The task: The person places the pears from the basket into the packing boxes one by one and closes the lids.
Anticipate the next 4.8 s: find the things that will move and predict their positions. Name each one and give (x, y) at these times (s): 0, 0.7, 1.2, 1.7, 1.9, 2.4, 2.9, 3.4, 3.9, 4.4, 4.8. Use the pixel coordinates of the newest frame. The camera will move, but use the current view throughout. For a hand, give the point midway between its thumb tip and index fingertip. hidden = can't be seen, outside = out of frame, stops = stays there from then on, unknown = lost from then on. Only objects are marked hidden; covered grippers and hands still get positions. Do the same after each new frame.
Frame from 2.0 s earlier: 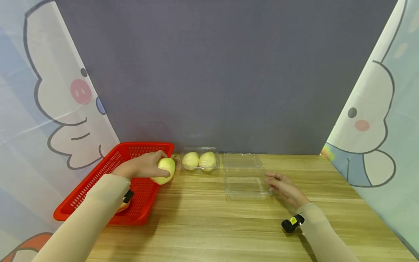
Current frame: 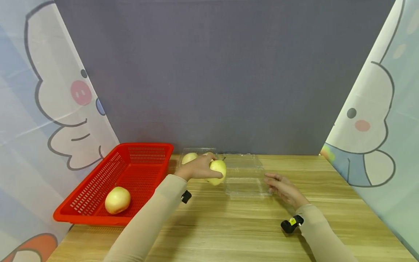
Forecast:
yellow pear: (216, 172) (234, 175) (245, 175) (250, 176) (253, 178) (254, 180) (255, 183) stops
left hand: (219, 171) (238, 173) (249, 172) (255, 174) (257, 176) (257, 178) stops

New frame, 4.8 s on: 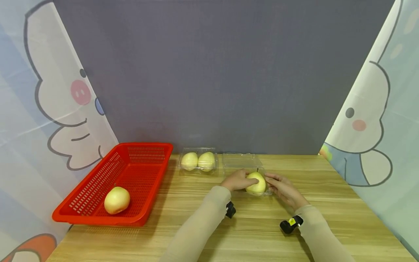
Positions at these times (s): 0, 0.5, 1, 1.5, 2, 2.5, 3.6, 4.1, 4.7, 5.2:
left hand: (256, 179) (254, 176) (251, 173) (243, 169) (228, 167) (212, 161) (169, 157) (148, 164) (123, 181) unknown

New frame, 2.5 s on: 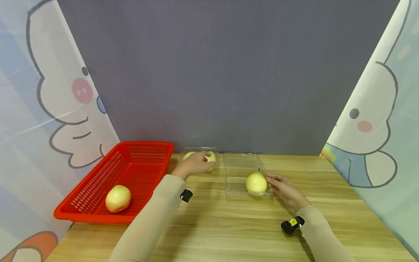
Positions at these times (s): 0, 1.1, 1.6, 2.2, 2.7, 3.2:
left hand: (213, 161) (170, 156) (149, 163) (125, 180) unknown

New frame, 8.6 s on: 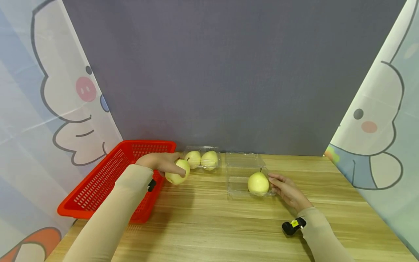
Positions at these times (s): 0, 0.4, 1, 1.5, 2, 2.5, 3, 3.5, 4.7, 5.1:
yellow pear: (178, 171) (190, 174) (204, 176) (217, 174) (229, 171) (237, 172) (240, 174) (240, 178) stops
left hand: (181, 171) (193, 174) (209, 175) (220, 174) (233, 169) (241, 170) (244, 173) (244, 179) (244, 181) (242, 179)

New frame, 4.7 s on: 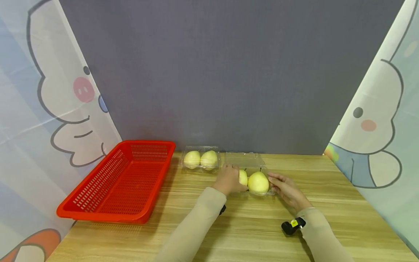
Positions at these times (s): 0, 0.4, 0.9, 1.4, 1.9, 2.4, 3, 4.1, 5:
left hand: (244, 181) (241, 178) (232, 173) (226, 175) (227, 178) stops
right hand: (271, 179) (271, 179) (271, 179) (271, 178) (271, 178) (271, 179) (272, 168) (269, 166) (269, 164)

